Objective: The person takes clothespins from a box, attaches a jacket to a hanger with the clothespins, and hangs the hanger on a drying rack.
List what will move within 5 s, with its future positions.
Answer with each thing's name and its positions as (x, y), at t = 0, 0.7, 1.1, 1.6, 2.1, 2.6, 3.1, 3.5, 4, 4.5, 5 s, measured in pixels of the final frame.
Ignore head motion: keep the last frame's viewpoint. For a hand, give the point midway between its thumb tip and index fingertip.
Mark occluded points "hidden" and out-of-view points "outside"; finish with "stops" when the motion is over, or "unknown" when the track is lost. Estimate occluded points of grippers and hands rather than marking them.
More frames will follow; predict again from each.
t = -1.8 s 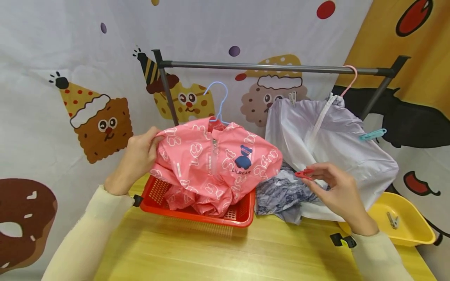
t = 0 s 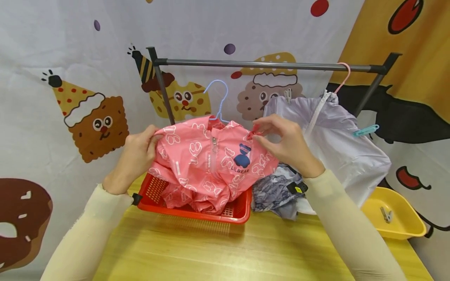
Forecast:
blue hanger: (220, 110) (220, 110) (220, 110) (223, 85) (224, 85) (226, 86) (226, 88) (228, 97) (230, 102) (233, 105) (230, 110)
red clothespin: (252, 132) (234, 116) (221, 114) (207, 113) (193, 112) (183, 114) (180, 118) (177, 120) (177, 122) (177, 126) (174, 126)
right hand: (256, 132) (237, 116) (224, 113) (207, 112) (191, 112) (180, 116) (179, 118) (174, 120) (174, 121) (172, 122) (167, 123)

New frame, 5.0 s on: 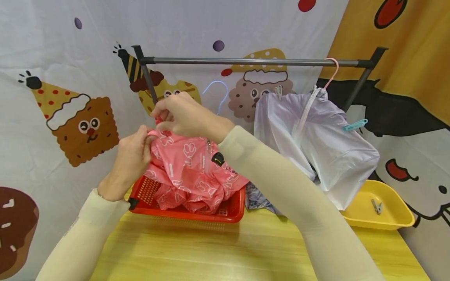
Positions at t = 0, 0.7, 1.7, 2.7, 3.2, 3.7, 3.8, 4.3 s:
right hand: (155, 123) (154, 125) (170, 133) (203, 146) (231, 151) (266, 148) (273, 146) (311, 138)

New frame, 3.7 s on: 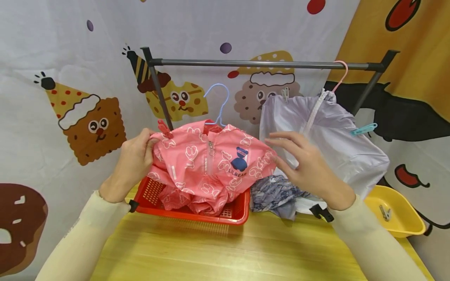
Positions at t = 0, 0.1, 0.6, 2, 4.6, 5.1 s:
right hand: (271, 151) (279, 150) (318, 142) (396, 128) unknown

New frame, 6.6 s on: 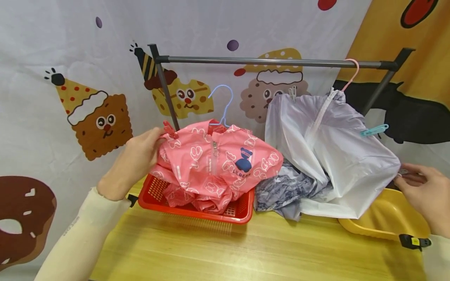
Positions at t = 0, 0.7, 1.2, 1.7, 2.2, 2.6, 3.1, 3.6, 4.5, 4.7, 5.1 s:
gray clothespin: (404, 175) (419, 163) (404, 163) (370, 154) (337, 147) (318, 144) (302, 140) (290, 134) (271, 133) (268, 134) (264, 134)
right hand: (405, 173) (427, 157) (412, 159) (380, 153) (344, 149) (327, 145) (308, 142) (296, 135) (277, 132) (275, 132) (272, 132)

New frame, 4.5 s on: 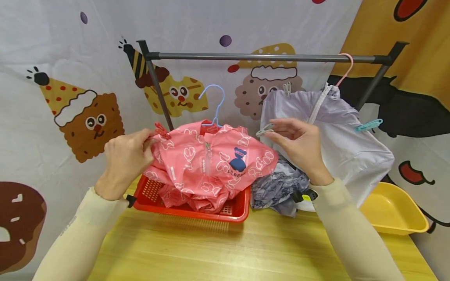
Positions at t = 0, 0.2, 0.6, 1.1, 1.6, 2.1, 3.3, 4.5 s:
gray clothespin: (265, 130) (262, 131) (258, 132) (256, 134) (255, 137) stops
right hand: (271, 129) (269, 129) (266, 130) (264, 132) (262, 134) (260, 137) (258, 137) (255, 152)

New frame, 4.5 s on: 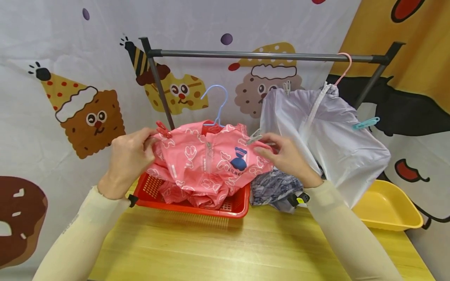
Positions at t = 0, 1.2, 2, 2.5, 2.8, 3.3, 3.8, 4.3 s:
pink jacket: (210, 164) (209, 163) (209, 160) (209, 157) (209, 155) (210, 151) (212, 148) (214, 146)
blue hanger: (219, 116) (219, 113) (221, 108) (225, 104) (227, 99) (232, 94) (235, 88) (239, 85)
red clothespin: (164, 130) (165, 128) (167, 122) (171, 114) (173, 108) (177, 100) (180, 94) (184, 91)
gray clothespin: (255, 137) (256, 134) (258, 132) (261, 128) (262, 126) (266, 121) (269, 118) (272, 117)
left hand: (155, 136) (160, 135) (153, 134) (144, 134) (140, 135) (140, 144) (151, 160) (153, 162)
right hand: (255, 149) (255, 145) (258, 143) (261, 140) (262, 137) (265, 132) (268, 128) (270, 126)

